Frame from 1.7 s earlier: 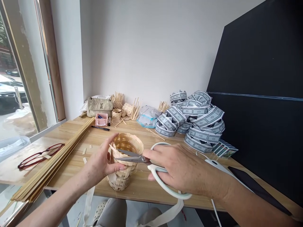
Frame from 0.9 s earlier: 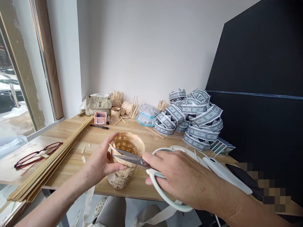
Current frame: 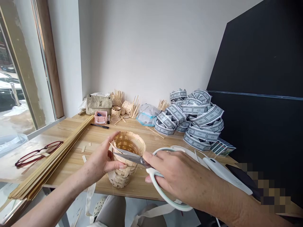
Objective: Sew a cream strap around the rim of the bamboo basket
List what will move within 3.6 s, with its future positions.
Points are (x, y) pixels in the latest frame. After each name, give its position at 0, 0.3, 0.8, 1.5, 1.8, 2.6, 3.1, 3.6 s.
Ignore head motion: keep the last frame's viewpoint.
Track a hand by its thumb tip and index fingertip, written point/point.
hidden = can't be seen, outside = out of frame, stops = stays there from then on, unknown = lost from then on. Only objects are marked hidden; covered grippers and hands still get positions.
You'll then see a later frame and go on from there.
white-handled scissors: (149, 165) (149, 164) (145, 162) (145, 163) (146, 163) (140, 148) (142, 151) (142, 151)
woven bamboo basket: (124, 160) (124, 160) (123, 160) (123, 161) (123, 161) (115, 151) stops
cream fabric strap: (90, 197) (90, 197) (87, 205) (88, 204) (89, 203) (89, 177) (78, 187) (102, 216)
left hand: (129, 163)/(118, 133) (127, 163)/(119, 133) (128, 161)/(117, 133) (129, 162)/(119, 134) (129, 162)/(119, 134) (111, 147)/(107, 123) (74, 136)/(79, 136) (106, 194)/(106, 190)
right hand: (150, 173)/(147, 165) (150, 173)/(149, 166) (148, 166)/(144, 161) (150, 166)/(142, 158) (151, 167)/(145, 161) (138, 149)/(140, 147) (146, 146)/(144, 151) (101, 204)/(101, 208)

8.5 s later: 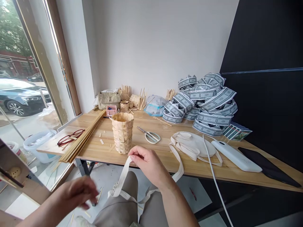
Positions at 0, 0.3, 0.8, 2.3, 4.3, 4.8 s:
cream fabric strap: (124, 175) (127, 173) (124, 176) (122, 166) (104, 128) (103, 151)
needle with dark thread: hidden (117, 159) (113, 152) hidden hidden hidden
left hand: (89, 189)/(92, 183) (118, 158)/(120, 153) (110, 148)/(115, 151) unknown
right hand: (131, 155)/(129, 158) (134, 159)/(135, 164) (126, 168)/(128, 173) (128, 154)/(129, 160) (134, 121)/(128, 123) (131, 121)/(125, 122)

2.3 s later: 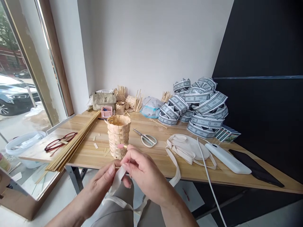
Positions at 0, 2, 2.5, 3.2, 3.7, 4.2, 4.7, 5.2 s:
cream fabric strap: (118, 178) (98, 133) (96, 158) (97, 162) stops
right hand: (125, 163)/(126, 171) (131, 124)/(125, 127) (127, 125)/(121, 126) (127, 121)/(123, 123) (128, 123)/(122, 126) (126, 125)/(120, 127) (122, 126)/(120, 129) (121, 128)/(121, 132)

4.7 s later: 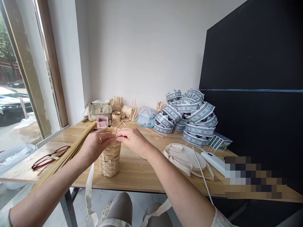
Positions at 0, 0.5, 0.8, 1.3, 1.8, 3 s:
cream fabric strap: (90, 178) (90, 179) (89, 181) (90, 186) (91, 188) (93, 188)
right hand: (117, 138)/(115, 141) (117, 140)/(117, 144) (118, 141)/(117, 145) (120, 142)/(120, 144) (116, 191)/(117, 200) (149, 215)/(151, 220)

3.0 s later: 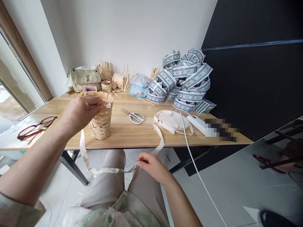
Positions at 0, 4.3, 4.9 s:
cream fabric strap: (84, 148) (88, 146) (85, 142)
needle with dark thread: (133, 164) (148, 179) (163, 130)
left hand: (102, 106)/(103, 109) (103, 102)/(99, 102) (100, 106)/(100, 108)
right hand: (138, 162)/(139, 164) (150, 178)/(148, 183) (170, 102)/(168, 106)

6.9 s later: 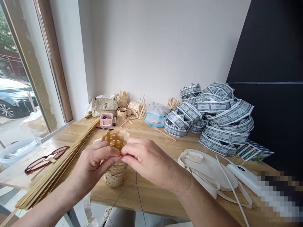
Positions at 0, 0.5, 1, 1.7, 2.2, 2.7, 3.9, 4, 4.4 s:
cream fabric strap: (88, 202) (88, 199) (89, 204) (90, 206) (90, 208) (91, 208) (93, 211) stops
needle with dark thread: (136, 173) (141, 173) (130, 170) (127, 166) (126, 167) (128, 167) (129, 170) (131, 171) (130, 169)
right hand: (123, 156)/(126, 164) (142, 155)/(131, 155) (136, 171)/(129, 179) (135, 178)/(123, 162) (134, 179)/(121, 160) (135, 179)/(121, 160) (136, 182)/(125, 163) (137, 184)/(126, 163) (137, 180)/(126, 161)

